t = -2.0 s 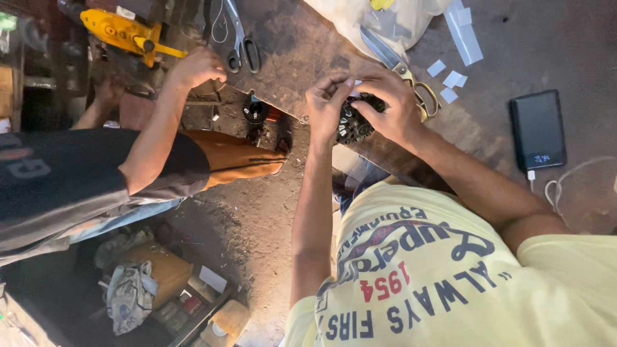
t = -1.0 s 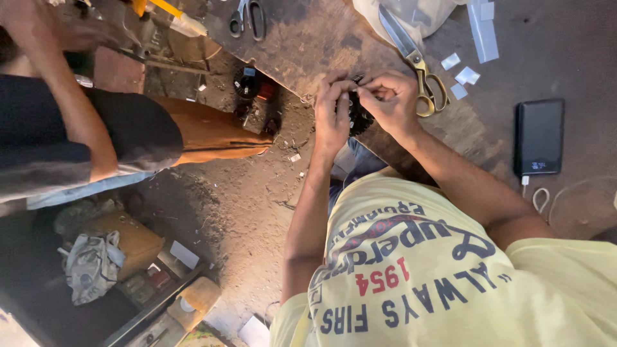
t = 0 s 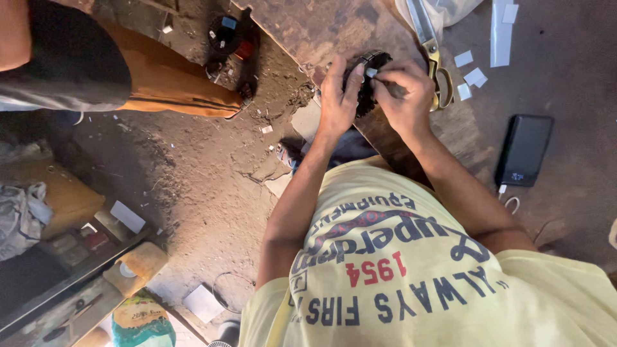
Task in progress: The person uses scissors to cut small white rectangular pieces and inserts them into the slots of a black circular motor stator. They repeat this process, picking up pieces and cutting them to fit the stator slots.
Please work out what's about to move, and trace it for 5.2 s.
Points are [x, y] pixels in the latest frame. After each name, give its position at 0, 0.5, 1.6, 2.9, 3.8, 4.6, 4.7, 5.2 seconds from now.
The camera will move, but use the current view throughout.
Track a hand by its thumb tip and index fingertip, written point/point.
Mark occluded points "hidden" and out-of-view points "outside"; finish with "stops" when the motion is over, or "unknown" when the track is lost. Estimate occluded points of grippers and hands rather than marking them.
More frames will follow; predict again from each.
black circular motor stator: [368, 85] [360, 76] [338, 71] [378, 93] stops
large gold-handled scissors: [431, 48] [431, 48] [372, 24] [433, 41] [403, 86] [436, 44] [433, 42] [428, 44]
small white rectangular piece: [371, 72] [360, 66] hidden hidden hidden hidden hidden hidden
small white rectangular piece: [464, 59] [464, 59] hidden [368, 38] [370, 53] [382, 58] [388, 70] [398, 83]
left hand: [359, 67]/[358, 52] [353, 66]/[346, 47] [342, 57]/[329, 32] [362, 45]/[361, 33] [359, 55]/[359, 46] [373, 63]/[372, 55] [378, 73]/[377, 64] [385, 92]/[387, 81]
right hand: [373, 79]/[376, 72] [370, 67]/[379, 52] [383, 27]/[384, 18] [426, 79]/[440, 77] [399, 133]/[416, 120] [424, 90]/[438, 82] [427, 87]/[436, 72] [395, 94]/[391, 73]

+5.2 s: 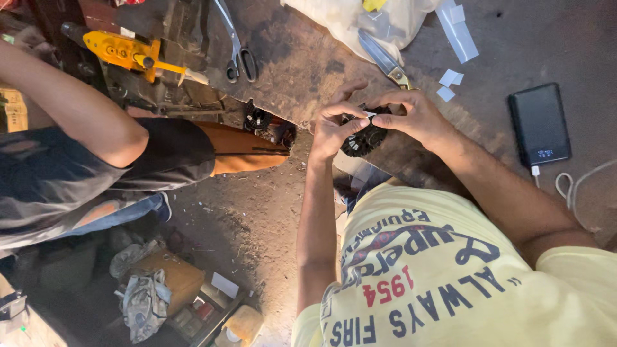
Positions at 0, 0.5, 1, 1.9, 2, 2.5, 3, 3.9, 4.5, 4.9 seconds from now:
black circular motor stator: [364, 130] [364, 130] [364, 120] [367, 117] [368, 119] [364, 117] [369, 118] [366, 122] stops
large gold-handled scissors: [398, 76] [398, 76] [398, 76] [398, 76] [398, 76] [398, 76] [398, 76] [396, 80] [411, 97] [390, 120]
small white rectangular piece: [370, 116] [377, 103] [368, 111] [363, 108] [364, 110] [363, 109] hidden hidden hidden hidden
small white rectangular piece: [448, 78] [448, 78] [448, 78] [448, 78] [448, 78] [448, 78] [411, 86] [354, 98] [346, 96] [347, 103]
left hand: [369, 124]/[365, 115] [370, 115]/[367, 91] [353, 118]/[354, 105] [358, 114]/[351, 93] [358, 113]/[351, 94] [357, 111]/[351, 93] [363, 112]/[346, 95] [353, 100]/[346, 91] [343, 99]/[339, 91] [348, 103]/[343, 97]
right hand: [377, 123]/[371, 108] [384, 115]/[382, 103] [372, 118]/[372, 108] [367, 107]/[372, 108] [365, 106]/[372, 107] [370, 109]/[368, 104] [401, 83]/[402, 73] [394, 99]/[391, 84] [415, 125]/[428, 129] [396, 162]/[424, 145]

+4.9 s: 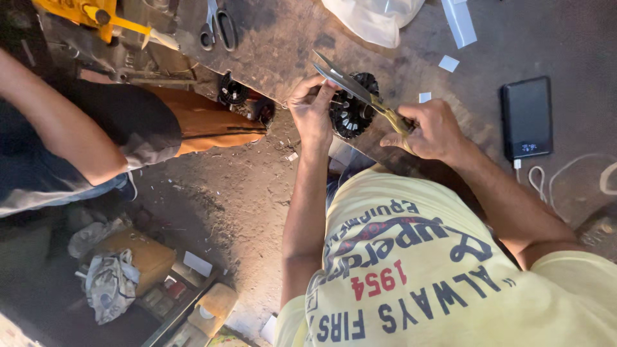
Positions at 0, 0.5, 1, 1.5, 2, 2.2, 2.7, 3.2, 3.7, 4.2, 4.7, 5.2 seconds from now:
large gold-handled scissors: [378, 104] [378, 106] [393, 96] [361, 60] [366, 53] stops
small white rectangular piece: [332, 83] [332, 86] [336, 77] [347, 83] [367, 84] [362, 94] [359, 92] hidden hidden hidden hidden hidden
small white rectangular piece: [448, 64] [448, 64] [448, 64] [448, 64] [448, 64] [448, 64] [448, 64] [448, 64] [448, 64] [434, 55] [373, 82] [366, 80]
left hand: [333, 85]/[329, 77] [333, 86]/[328, 80] [336, 82]/[331, 72] [338, 80]/[336, 70] [338, 91]/[337, 79] [338, 97]/[338, 83] [343, 102]/[348, 85] [340, 98]/[331, 74] [337, 98]/[327, 75] [341, 90]/[314, 76] [354, 91]/[337, 72] [348, 80]/[340, 67]
right hand: [384, 150]/[412, 132] [383, 149]/[413, 134] [387, 118]/[398, 109] [362, 101]/[357, 72] [367, 94]/[367, 82] [363, 102]/[363, 90] [362, 94]/[363, 92] [351, 93]/[356, 91] [351, 91]/[349, 82] [436, 59]/[438, 47] [380, 84]/[382, 66] [371, 73]/[371, 60]

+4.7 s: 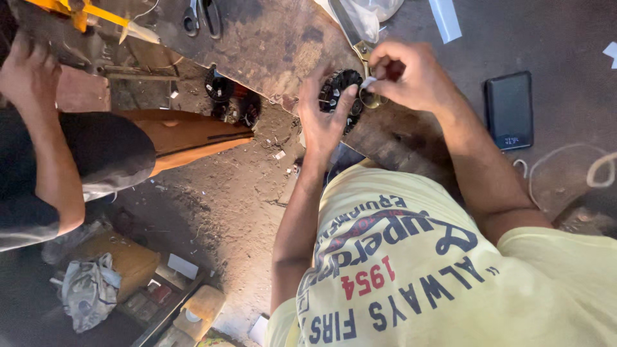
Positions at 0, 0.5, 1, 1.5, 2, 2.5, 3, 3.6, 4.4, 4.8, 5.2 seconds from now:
large gold-handled scissors: [362, 51] [362, 51] [359, 60] [380, 88] [364, 100] [374, 97] [387, 30] stops
small white rectangular piece: [368, 84] [361, 81] [319, 73] [320, 73] [321, 79] [328, 74] [351, 92] hidden hidden [376, 64] [337, 98]
left hand: [349, 92]/[332, 72] [342, 81]/[334, 67] [317, 75]/[315, 65] [319, 77]/[314, 68] [321, 81]/[318, 73] [326, 78]/[324, 71] [349, 96]/[346, 88] [341, 95]/[340, 80] [336, 87]/[333, 73] [332, 89]/[329, 76] [324, 104]/[331, 90]
right hand: [373, 85]/[376, 67] [365, 74]/[365, 62] [374, 101]/[373, 70] [387, 120]/[403, 121] [369, 144]/[401, 128] [378, 123]/[394, 115] [375, 92]/[364, 71] [375, 81]/[376, 74] [392, 76]/[385, 69] [378, 65]/[376, 56] [343, 106]/[342, 95]

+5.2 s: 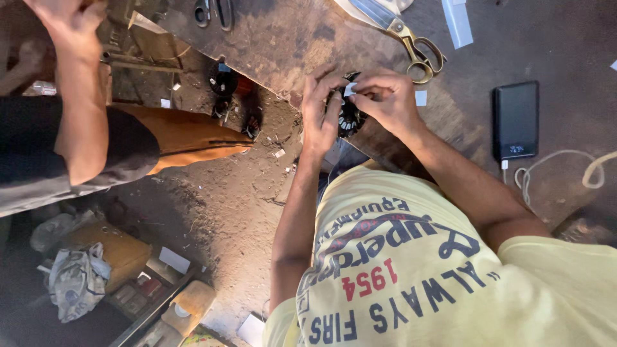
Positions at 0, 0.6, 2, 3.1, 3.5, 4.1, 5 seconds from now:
large gold-handled scissors: [401, 31] [401, 31] [401, 31] [401, 28] [407, 59] [373, 102] [414, 40]
small white rectangular piece: [420, 98] [420, 98] [418, 101] [328, 75] [331, 77] [328, 83] [363, 95]
left hand: [335, 96]/[344, 82] [337, 89]/[331, 64] [347, 86]/[329, 72] [331, 78]/[326, 69] [331, 77]/[327, 68] [332, 83]/[329, 75] [360, 102]/[358, 95]
right hand: [354, 99]/[354, 88] [356, 90]/[358, 91] [424, 105]/[417, 92] [421, 65]/[418, 44] [404, 81]/[419, 85] [378, 149]/[406, 133] [396, 98]/[391, 81]

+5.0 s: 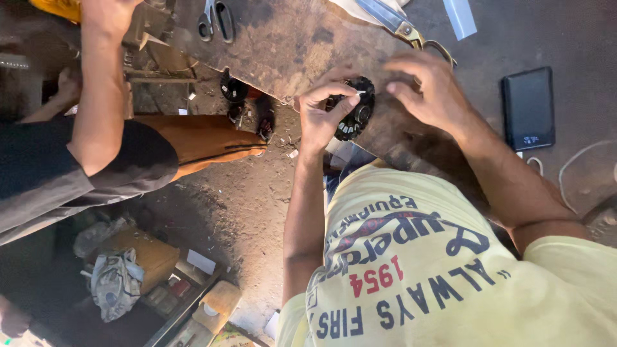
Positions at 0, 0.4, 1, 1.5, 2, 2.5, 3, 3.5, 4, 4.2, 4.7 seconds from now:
black circular motor stator: [351, 108] [351, 108] [352, 106] [349, 107] [346, 104] [351, 102] [349, 97] [385, 116] [382, 114] [377, 110] [370, 101]
small white rectangular piece: [360, 93] [372, 82] [354, 91] [347, 96] hidden hidden hidden hidden hidden hidden hidden
left hand: [356, 100]/[353, 92] [351, 96]/[342, 74] [336, 105]/[345, 94] [335, 99]/[331, 77] [334, 97]/[329, 77] [337, 94]/[331, 73] [355, 99]/[334, 83] [381, 129]/[374, 107] [348, 153]/[340, 135] [357, 180]/[353, 175] [339, 204]/[335, 200]
right hand: [392, 93]/[386, 76] [376, 94]/[375, 81] [356, 100]/[357, 92] [353, 95]/[357, 94] [345, 93]/[350, 93] [355, 90]/[352, 79] [353, 85]/[348, 70] [402, 113]/[398, 99] [402, 105]/[398, 90] [397, 98]/[392, 82] [386, 89]/[381, 77]

